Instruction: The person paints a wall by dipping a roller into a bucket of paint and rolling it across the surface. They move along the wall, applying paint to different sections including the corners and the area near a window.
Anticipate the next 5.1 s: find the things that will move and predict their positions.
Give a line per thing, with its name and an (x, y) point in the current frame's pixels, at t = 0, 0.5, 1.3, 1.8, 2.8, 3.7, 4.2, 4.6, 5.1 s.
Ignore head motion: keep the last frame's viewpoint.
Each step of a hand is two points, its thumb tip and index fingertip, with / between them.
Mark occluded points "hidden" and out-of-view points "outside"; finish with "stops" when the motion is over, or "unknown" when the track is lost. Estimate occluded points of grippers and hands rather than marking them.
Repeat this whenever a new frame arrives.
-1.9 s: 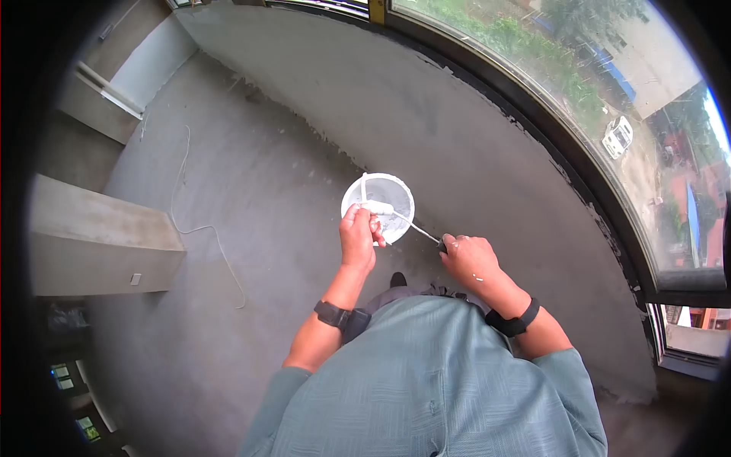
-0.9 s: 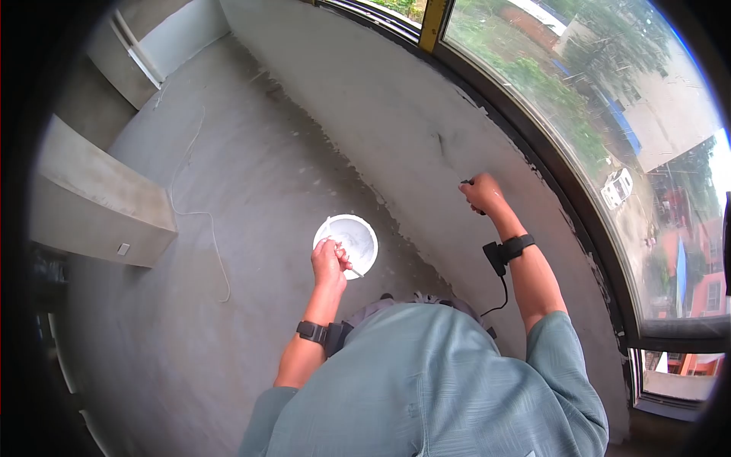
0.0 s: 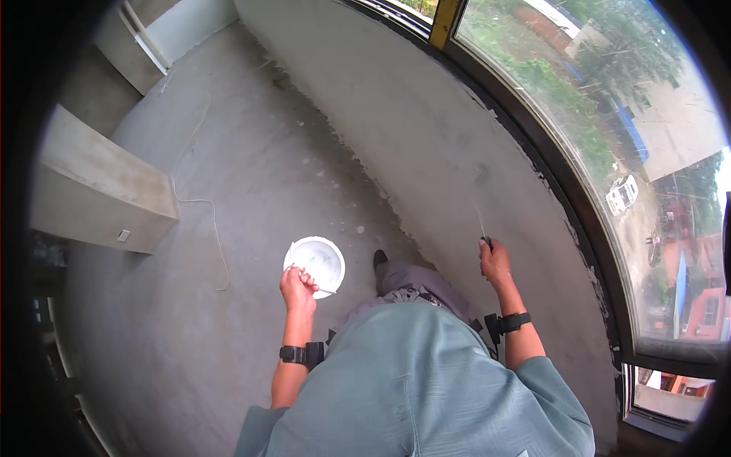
small white paint bucket: (314, 266) (290, 262) (312, 215) (321, 218) (320, 197) (330, 208) (334, 205) (333, 203) (350, 206)
small paint roller with black handle: (481, 219) (444, 169) (461, 213) (461, 201) (478, 196) (472, 184) (473, 189) (455, 170) (495, 230)
left hand: (297, 266)/(299, 271) (273, 263)/(275, 265) (291, 215)/(293, 219) (301, 218)/(303, 221) (304, 195)/(306, 197) (316, 204)/(317, 207) (316, 207)/(318, 210) (318, 201)/(320, 204) (333, 202)/(334, 204)
right hand: (481, 241)/(481, 248) (448, 192)/(451, 194) (462, 230)/(466, 239) (463, 221)/(467, 229) (485, 218)/(491, 227) (481, 204)/(487, 213) (480, 208)/(485, 217) (463, 190)/(470, 200) (501, 252)/(506, 261)

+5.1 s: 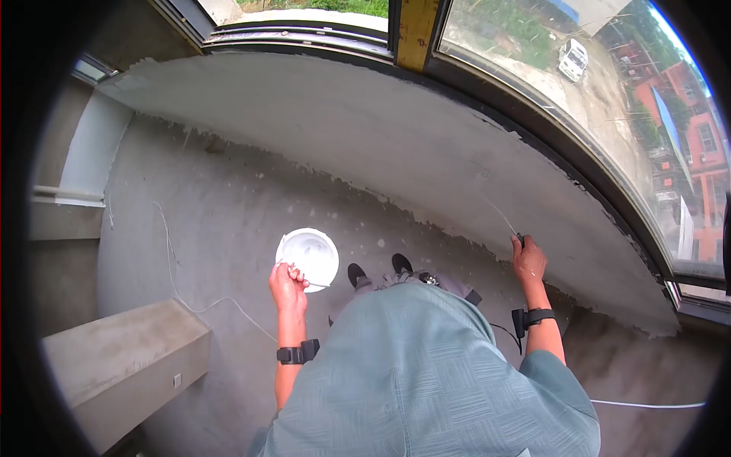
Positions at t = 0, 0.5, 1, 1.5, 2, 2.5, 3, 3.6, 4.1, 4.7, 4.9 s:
small white paint bucket: (307, 259) (307, 269) (303, 269) (304, 265) (290, 280) (283, 284) (286, 282) (293, 272) (296, 275) (278, 300) (277, 301)
small paint roller with black handle: (498, 210) (449, 182) (489, 205) (481, 199) (428, 159) (395, 143) (373, 131) (413, 151) (413, 149) (319, 109) (335, 118)
left hand: (286, 263)/(288, 266) (287, 273)/(289, 277) (284, 276)/(287, 278) (285, 273)/(288, 275) (275, 287)/(278, 290) (267, 292)/(270, 295) (270, 291)/(272, 295) (276, 279)/(277, 281) (278, 284)/(279, 288) (261, 310)/(264, 314) (261, 310)/(264, 312)
right hand: (514, 237)/(524, 245) (466, 203)/(479, 210) (507, 230)/(516, 238) (494, 221)/(504, 229) (443, 180)/(456, 186) (413, 161)/(428, 169) (390, 148)/(406, 154) (432, 175)/(444, 184) (431, 172)/(444, 182) (335, 125)/(351, 132) (351, 134)/(369, 143)

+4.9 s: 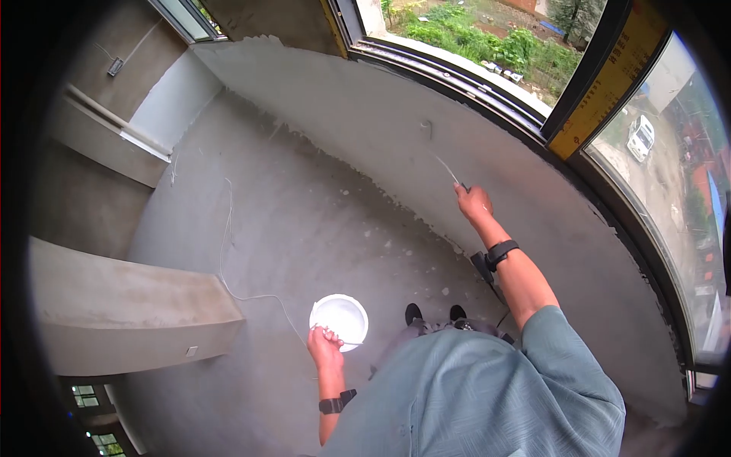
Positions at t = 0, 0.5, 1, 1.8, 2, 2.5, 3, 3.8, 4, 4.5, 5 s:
small white paint bucket: (339, 322) (343, 311) (336, 316) (391, 302) (390, 308) (390, 311) (398, 306) (403, 313) (404, 310) (400, 309) (371, 311)
small paint roller with black handle: (443, 165) (456, 176) (444, 172) (549, 258) (539, 248) (551, 258) (559, 275) (550, 269) (559, 278) (594, 315) (547, 281)
left hand: (320, 326)/(323, 329) (323, 317)/(324, 321) (317, 320)/(319, 323) (367, 303)/(369, 306) (370, 307)/(372, 310) (368, 313)/(370, 315) (376, 309)/(379, 312) (380, 307)/(382, 311) (382, 308)/(384, 312) (378, 307)/(380, 310) (351, 311)/(353, 314)
right hand: (456, 185)/(468, 198) (465, 194)/(476, 209) (453, 192)/(462, 205) (557, 286)/(559, 299) (548, 273)/(549, 284) (559, 284)/(560, 294) (567, 302)/(565, 313) (558, 294)/(558, 304) (566, 304)/(566, 314) (600, 340)/(599, 353) (557, 305)/(554, 317)

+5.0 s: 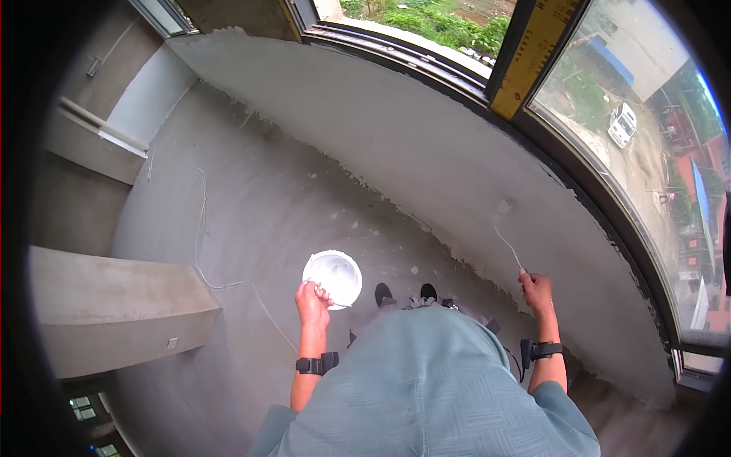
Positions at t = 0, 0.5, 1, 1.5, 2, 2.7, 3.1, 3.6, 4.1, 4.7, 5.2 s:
small white paint bucket: (332, 280) (306, 306) (299, 320) (303, 298) (297, 264) (288, 267) (276, 270) (271, 243) (277, 250) (277, 265) (279, 242)
small paint roller with black handle: (511, 247) (448, 201) (437, 183) (422, 139) (380, 103) (347, 87) (331, 83) (394, 124) (368, 114) (360, 119) (413, 147)
left hand: (314, 282)/(315, 284) (295, 306)/(297, 307) (289, 321)/(290, 320) (292, 303)/(294, 302) (285, 271)/(287, 271) (275, 275)/(276, 274) (264, 275)/(266, 275) (260, 247)/(263, 247) (266, 256)/(268, 256) (265, 271)/(268, 271) (268, 248)/(270, 248)
right hand: (521, 271)/(521, 283) (465, 229)/(469, 243) (446, 209)/(448, 223) (431, 160)/(431, 175) (395, 119)/(398, 135) (358, 100)/(366, 114) (340, 93)/(347, 107) (401, 139)/(404, 152) (373, 123)/(379, 135) (366, 128)/(372, 139) (420, 158)/(425, 171)

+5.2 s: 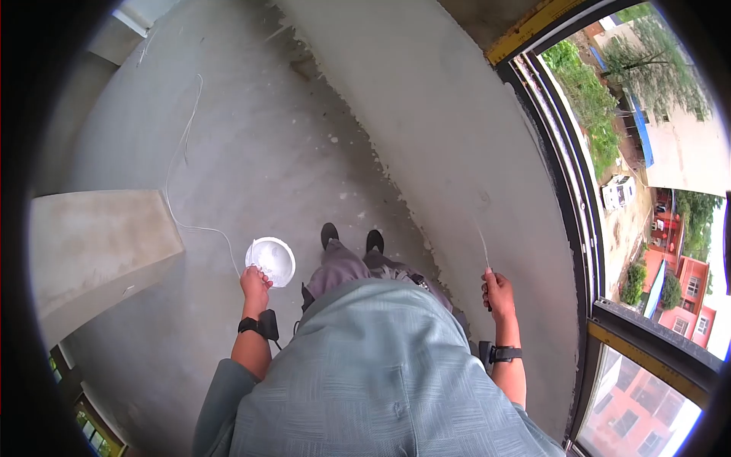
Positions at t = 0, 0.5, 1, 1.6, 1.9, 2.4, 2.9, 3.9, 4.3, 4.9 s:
small white paint bucket: (271, 263) (271, 296) (266, 332) (241, 290) (241, 258) (228, 242) (236, 219) (227, 210) (242, 189) (231, 204)
small paint roller with black handle: (484, 247) (443, 182) (403, 145) (426, 173) (427, 158) (396, 134) (408, 125) (403, 125) (442, 108) (414, 105)
left hand: (255, 266)/(259, 267) (259, 302)/(261, 303) (251, 344)/(253, 344) (228, 297)/(231, 298) (226, 269)/(229, 270) (212, 253)/(216, 254) (217, 226)/(219, 229) (211, 219)/(213, 221) (223, 196)/(226, 197) (215, 211)/(217, 212)
right hand: (488, 269)/(482, 280) (446, 198)/(447, 212) (405, 153)/(406, 158) (432, 186)/(428, 188) (437, 168)/(437, 170) (397, 139)/(399, 141) (415, 130)/(414, 132) (408, 130)/(407, 132) (468, 121)/(454, 120) (430, 111)/(424, 113)

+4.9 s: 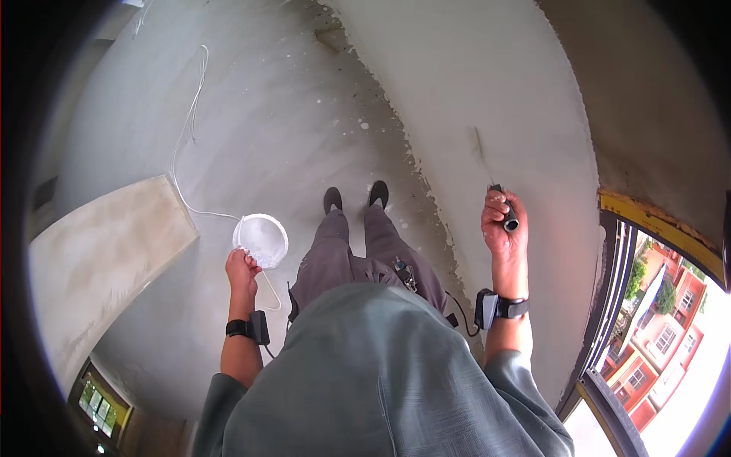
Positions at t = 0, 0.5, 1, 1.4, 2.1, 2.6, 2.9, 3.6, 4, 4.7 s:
small white paint bucket: (260, 240) (250, 264) (255, 235) (264, 230) (265, 229) (264, 224) (261, 220) (263, 207) (266, 200) (255, 216)
small paint roller with black handle: (490, 176) (436, 151) (483, 192) (451, 169) (419, 156) (428, 154) (453, 161) (555, 282) (494, 249) (497, 224)
left hand: (243, 250)/(246, 251) (228, 278)/(233, 281) (238, 248)/(241, 252) (239, 245)/(242, 249) (240, 244)/(243, 248) (243, 240)/(246, 243) (241, 236)/(244, 241) (246, 213)/(250, 214) (242, 201)/(243, 203) (229, 220)/(230, 222)
right hand: (507, 191)/(500, 192) (438, 152)/(437, 154) (498, 209)/(488, 206) (456, 176)/(452, 178) (421, 158)/(420, 161) (431, 157)/(429, 161) (462, 170)/(456, 173) (559, 331)/(547, 317) (481, 298)/(489, 302) (485, 260)/(491, 268)

